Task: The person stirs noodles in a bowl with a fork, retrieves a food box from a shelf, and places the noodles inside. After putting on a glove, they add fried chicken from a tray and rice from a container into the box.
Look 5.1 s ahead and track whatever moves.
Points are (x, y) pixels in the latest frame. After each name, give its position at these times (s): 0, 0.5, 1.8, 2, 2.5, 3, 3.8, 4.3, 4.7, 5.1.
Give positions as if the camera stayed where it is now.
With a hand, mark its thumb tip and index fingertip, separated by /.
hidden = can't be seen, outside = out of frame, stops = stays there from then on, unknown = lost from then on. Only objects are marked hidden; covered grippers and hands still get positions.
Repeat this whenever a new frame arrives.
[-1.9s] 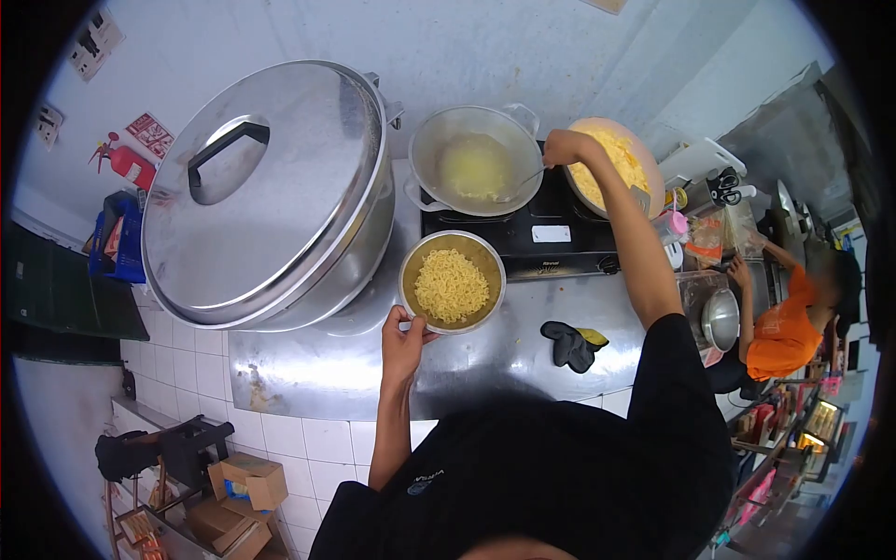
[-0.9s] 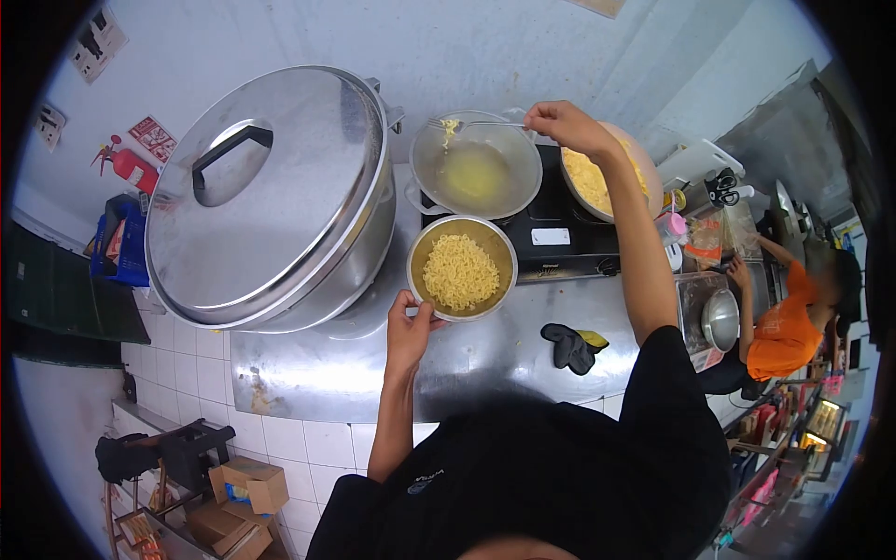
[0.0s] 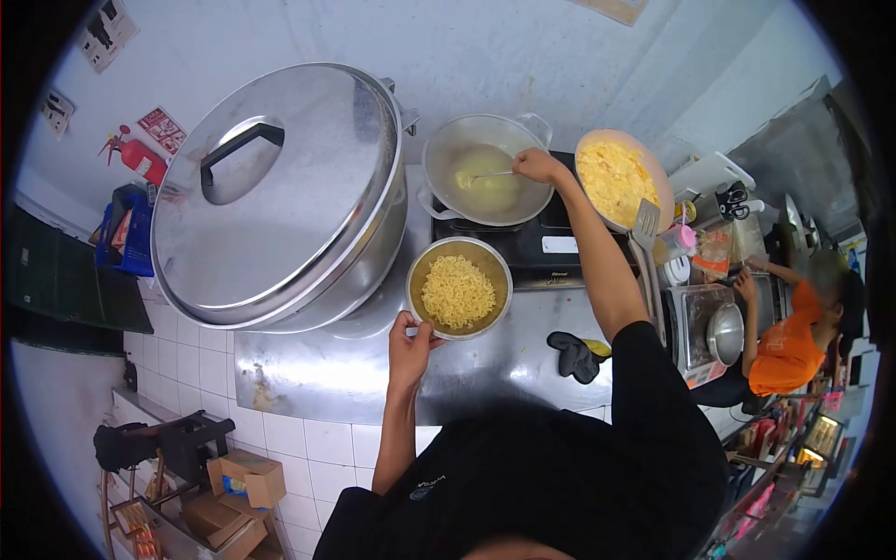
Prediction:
metal bowl of noodles: (459, 287) (462, 283) (463, 293) (464, 287) (475, 278) (510, 352) (517, 366) (510, 364) (499, 365) (496, 361)
metal fork: (491, 175) (485, 143) (479, 168) (480, 161) (516, 187) (533, 357) (545, 358) (527, 381) (530, 353) (513, 379)
left hand: (429, 320)/(424, 325) (430, 316)/(426, 320) (431, 325)/(426, 331) (432, 320)/(427, 325) (441, 308)/(435, 312) (481, 368)/(474, 368) (493, 386)/(488, 387) (486, 383)/(482, 384) (472, 376)/(470, 376) (469, 372)/(465, 372)
right hand: (516, 170)/(516, 169) (518, 142)/(518, 147) (506, 167)/(508, 171) (514, 159)/(514, 163) (568, 191)/(563, 190) (547, 376)/(543, 366) (560, 369)/(561, 368) (546, 389)/(547, 390) (542, 360)/(543, 360) (520, 384)/(523, 382)

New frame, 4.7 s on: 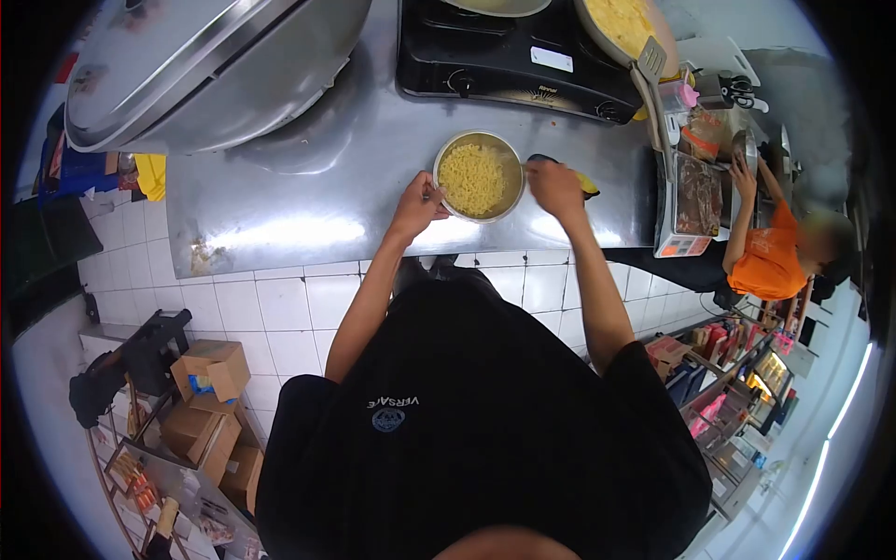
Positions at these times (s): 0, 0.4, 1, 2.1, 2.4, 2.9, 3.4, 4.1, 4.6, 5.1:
metal bowl of noodles: (477, 176) (474, 172) (468, 172) (460, 158) stops
metal fork: (515, 165) (494, 194) (502, 192) (525, 199) (493, 161) (500, 168) (479, 172) (475, 168) (475, 183) (479, 204)
left hand: (445, 189)/(441, 189) (440, 184)/(435, 186) (433, 180)/(428, 181) (425, 172)/(422, 174) stops
right hand: (530, 174)/(530, 177) (503, 200)/(505, 200) (519, 198)/(521, 201) (560, 231)/(548, 210) (505, 164)/(503, 161) (502, 188)/(502, 189) (493, 186)/(494, 184) (488, 190)/(491, 193) (485, 194)/(489, 195) (509, 221)/(496, 207)

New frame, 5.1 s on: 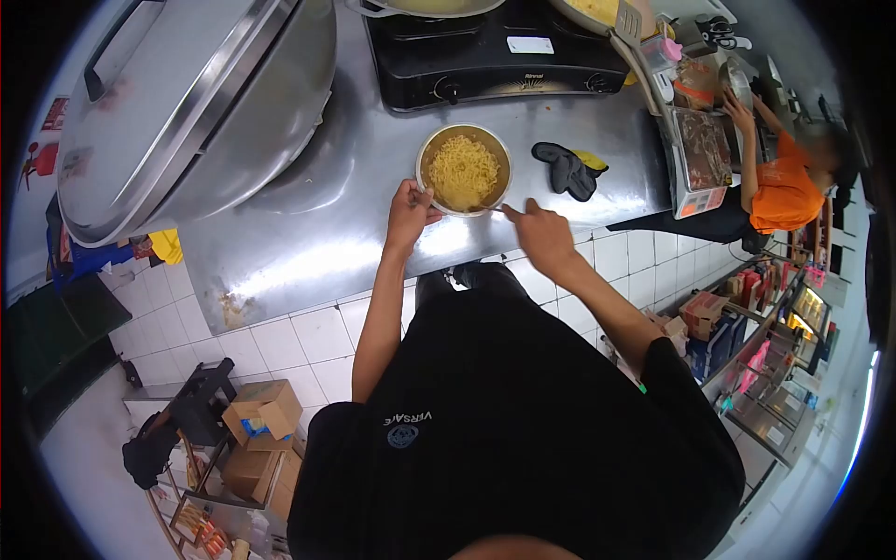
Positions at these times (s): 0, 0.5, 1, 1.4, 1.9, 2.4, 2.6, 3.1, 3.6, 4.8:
metal fork: (493, 209) (503, 177) (523, 170) (513, 192) (516, 170) (491, 185) (508, 155) (488, 198) (502, 192) (500, 174)
right hand: (526, 219)/(510, 207) (528, 185)/(518, 178) (553, 178)/(547, 178) (528, 205)/(528, 206) (532, 183)/(528, 184) (499, 193)/(498, 190) (523, 169)/(517, 166) (502, 203)/(506, 204) (515, 198)/(515, 202) (510, 187)/(510, 186)

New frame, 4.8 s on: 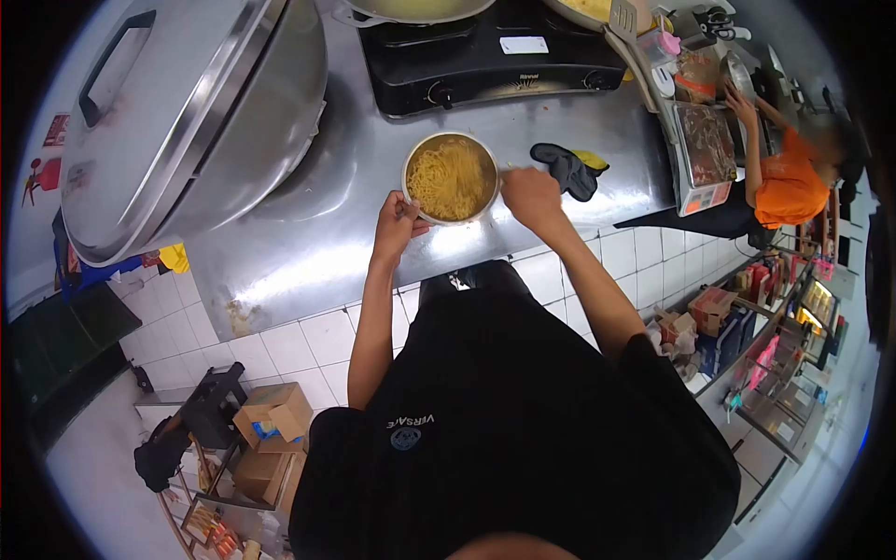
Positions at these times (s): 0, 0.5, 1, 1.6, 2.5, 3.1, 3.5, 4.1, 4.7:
metal bowl of noodles: (451, 178) (449, 180) (445, 172) (441, 167) (436, 168) (437, 166) (435, 164) (410, 191) (392, 236)
metal fork: (496, 178) (491, 199) (479, 191) (455, 173) (497, 166) (451, 179) (460, 154) (391, 263) (391, 263)
dark gray and yellow cloth: (570, 168) (570, 168) (570, 168) (570, 168) (570, 168) (570, 168) (570, 168) (579, 167) (462, 167)
left hand: (417, 200)/(414, 204) (416, 204)/(412, 209) (420, 205)/(415, 210) (421, 206)/(415, 212) (410, 200)/(405, 206) (412, 204)/(409, 210) (414, 197)/(408, 204) (405, 231)/(397, 234) (382, 273)/(364, 264)
right hand: (506, 191)/(507, 190) (508, 206)/(507, 207) (494, 196)/(496, 197) (478, 189)/(482, 190) (527, 179)/(523, 180) (464, 190)/(469, 190) (482, 169)/(485, 172) (587, 194)/(582, 176) (475, 170)/(472, 164)

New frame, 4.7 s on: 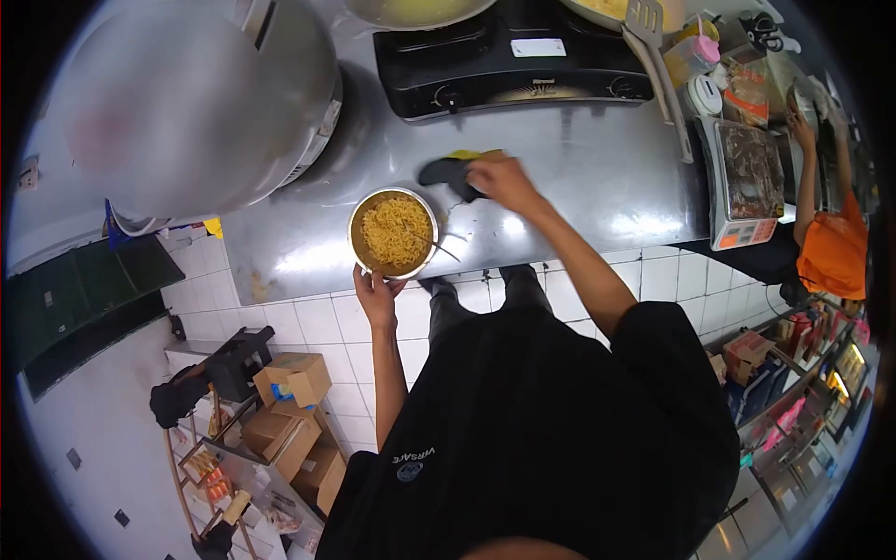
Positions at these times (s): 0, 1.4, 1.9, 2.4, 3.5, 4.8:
metal bowl of noodles: (392, 234) (317, 275) (321, 277) (348, 268) (614, 514) (690, 531)
dark gray and yellow cloth: (459, 174) (556, 218) (329, 192) (490, 210) hidden hidden
left hand: (376, 267)/(364, 257) (294, 301)/(289, 285) (303, 309)/(296, 292) (315, 290)/(311, 265) (626, 512)/(632, 506) (696, 530)/(698, 525)
right hand: (474, 178)/(473, 171) (535, 219)/(547, 215) (353, 189)/(355, 183) (383, 254)/(378, 259) (603, 524)/(600, 523) (683, 536)/(682, 537)

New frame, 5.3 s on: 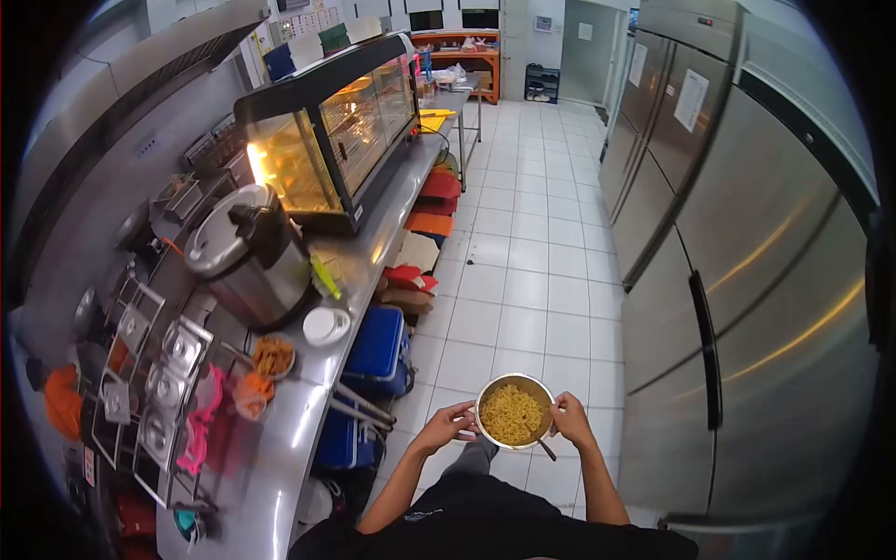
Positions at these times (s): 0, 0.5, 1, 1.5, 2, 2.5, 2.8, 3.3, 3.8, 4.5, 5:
metal bowl of noodles: (515, 412) (509, 221) (473, 139) (452, 99) (438, 100) stops
left hand: (472, 420)/(477, 408) (486, 216)/(487, 220) (453, 131)/(453, 136) (445, 96)/(440, 102) (449, 97)/(446, 102) (454, 121)/(456, 121) (462, 111)/(460, 116) (462, 103)/(460, 108) (473, 110)/(469, 114) (536, 152)/(538, 158) (543, 153)/(545, 158)
right hand: (551, 407)/(556, 408) (533, 216)/(536, 217) (485, 131)/(488, 132) (459, 89)/(460, 90) (459, 95)/(459, 98) (485, 102)/(486, 106) (479, 95)/(480, 99) (498, 112)/(501, 115) (499, 114)/(502, 117) (509, 119)/(512, 122) (508, 124)/(505, 125)

